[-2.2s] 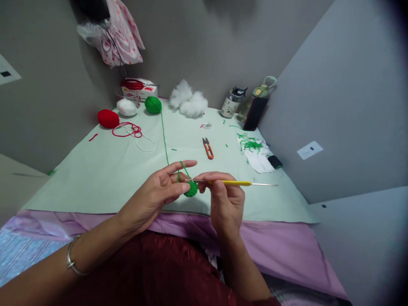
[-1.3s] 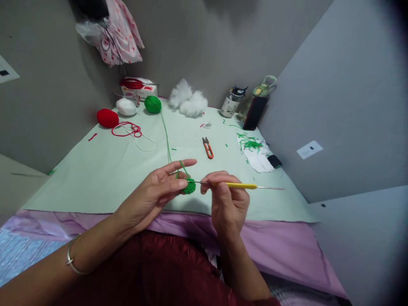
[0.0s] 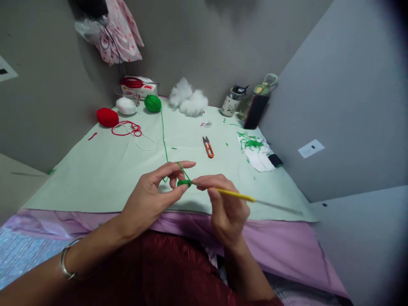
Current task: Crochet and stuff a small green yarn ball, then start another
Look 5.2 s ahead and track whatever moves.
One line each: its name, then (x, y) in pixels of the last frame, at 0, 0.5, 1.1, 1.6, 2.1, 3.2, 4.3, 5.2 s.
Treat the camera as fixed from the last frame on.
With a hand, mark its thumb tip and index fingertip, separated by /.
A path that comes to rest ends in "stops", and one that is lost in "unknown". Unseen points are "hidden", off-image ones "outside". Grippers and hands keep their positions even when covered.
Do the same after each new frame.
yellow-handled crochet hook: (235, 195) (236, 185) (231, 186) (233, 176) (208, 224) (206, 218) (232, 178) (241, 185)
left hand: (190, 184)/(194, 166) (191, 181)/(194, 161) (192, 180)/(196, 165) (193, 184)/(198, 169) (195, 184)/(197, 162) (196, 182)/(197, 162) (198, 192)/(200, 170) (196, 192)/(199, 171)
right hand: (208, 189)/(197, 185) (217, 180)/(206, 181) (211, 180)/(201, 180) (219, 176)/(208, 179) (195, 194)/(187, 187) (195, 191)/(189, 183) (221, 178)/(209, 181) (221, 183)/(209, 185)

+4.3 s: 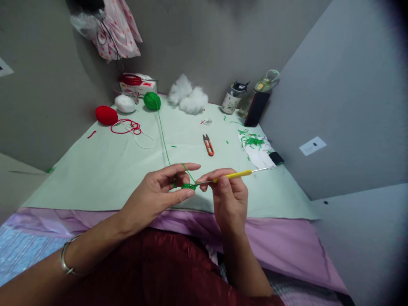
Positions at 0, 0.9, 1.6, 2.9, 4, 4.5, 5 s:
yellow-handled crochet hook: (233, 175) (241, 182) (201, 223) (242, 185) (237, 179) (233, 194) (228, 198)
small green crochet piece: (189, 186) (188, 186) (193, 180) (186, 180) (187, 186) (185, 184) (182, 178)
left hand: (198, 190)/(200, 168) (196, 189)/(199, 169) (196, 179)/(199, 164) (194, 176)/(198, 165) (194, 189)/(201, 167) (189, 185)/(198, 173) (187, 181)/(191, 164)
right hand: (221, 176)/(209, 179) (221, 181)/(209, 183) (194, 193)/(181, 193) (218, 179)/(212, 178) (220, 179)/(208, 180) (205, 190)/(194, 188) (201, 190)/(191, 185)

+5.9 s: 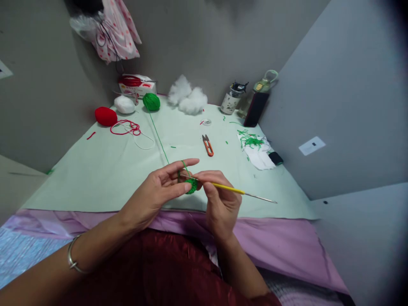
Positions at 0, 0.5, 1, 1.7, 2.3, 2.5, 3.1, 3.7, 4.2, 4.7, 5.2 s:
yellow-handled crochet hook: (228, 189) (235, 179) (235, 187) (241, 182) (216, 234) (222, 221) (223, 215) (240, 220) (240, 194) (240, 181) (254, 207)
small green crochet piece: (191, 185) (186, 187) (193, 187) (188, 189) (184, 179) (183, 179) (184, 181) (185, 188) (187, 188) (192, 185) (189, 185)
left hand: (197, 183)/(200, 161) (190, 184)/(204, 168) (193, 180)/(202, 169) (196, 190)/(199, 164) (188, 181)/(191, 156) (188, 180)/(191, 159) (192, 181)/(191, 158) (191, 180)/(195, 163) (187, 181)/(195, 166) (196, 187)/(197, 162) (194, 185)/(197, 164)
right hand: (204, 182)/(198, 179) (226, 176)/(218, 180) (213, 182)/(207, 180) (221, 181)/(210, 187) (194, 197)/(184, 193) (196, 195)/(185, 193) (196, 191)/(187, 185) (210, 199)/(196, 194) (215, 188)/(204, 192) (226, 178)/(216, 184) (216, 196)/(203, 197)

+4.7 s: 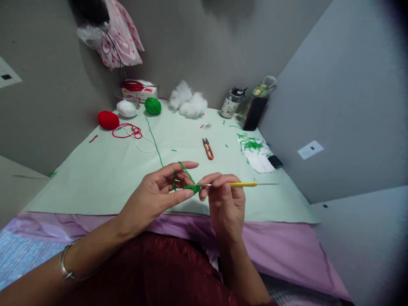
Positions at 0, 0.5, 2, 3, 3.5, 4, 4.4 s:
yellow-handled crochet hook: (238, 184) (253, 210) (242, 197) (242, 195) (227, 185) (232, 180) (239, 186)
right hand: (225, 182)/(216, 187) (216, 199)/(203, 200) (218, 192)/(209, 193) (213, 189)/(205, 185) (210, 182)/(206, 183) (220, 180)/(210, 185) (219, 187)/(209, 190)

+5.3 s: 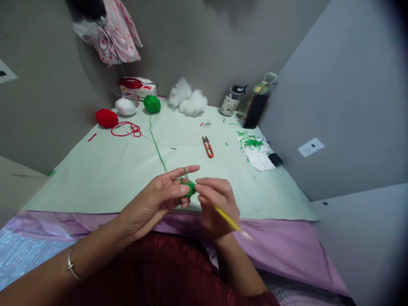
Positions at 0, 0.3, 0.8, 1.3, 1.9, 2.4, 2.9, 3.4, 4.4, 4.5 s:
yellow-handled crochet hook: (226, 218) (234, 189) (238, 187) (233, 177) (246, 192) (219, 243) (203, 232) (241, 190) (232, 187) (230, 186)
left hand: (193, 183)/(199, 167) (195, 185)/(198, 164) (196, 185)/(201, 167) (195, 196)/(204, 173) (189, 194)/(202, 173) (190, 186)/(198, 171) (197, 187)/(193, 156) (196, 188)/(203, 166) (191, 181)/(202, 174) (195, 187)/(203, 172)
right hand: (201, 197)/(194, 190) (211, 182)/(203, 182) (216, 181)/(206, 182) (219, 177)/(210, 182) (217, 189)/(206, 191) (197, 203)/(188, 198) (193, 196)/(184, 193) (219, 186)/(208, 189) (209, 182)/(201, 181) (208, 182)/(200, 181)

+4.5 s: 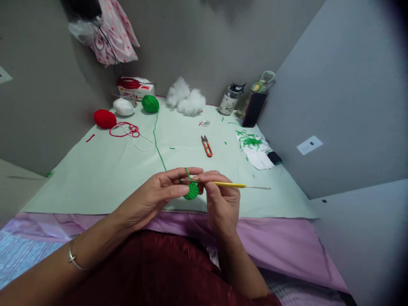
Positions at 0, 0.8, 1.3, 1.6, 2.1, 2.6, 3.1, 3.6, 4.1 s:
yellow-handled crochet hook: (228, 184) (238, 187) (231, 217) (233, 193) (238, 187) (226, 180) (234, 178) (217, 243) (230, 223)
small green crochet piece: (191, 190) (185, 190) (191, 189) (194, 191) (185, 185) (191, 192) (187, 192) (186, 186) (184, 183)
left hand: (192, 186)/(201, 171) (193, 194)/(200, 170) (193, 184)/(201, 170) (196, 189)/(202, 170) (192, 180)/(199, 169) (198, 202)/(202, 168) (195, 197)/(204, 169) (191, 186)/(199, 167) (189, 184)/(193, 162)
right hand: (206, 181)/(198, 181) (212, 188)/(201, 189) (204, 194)/(194, 189) (208, 183)/(199, 185) (213, 183)/(205, 182) (215, 179)/(209, 184) (218, 181)/(208, 185) (196, 203)/(185, 199) (200, 200)/(189, 195)

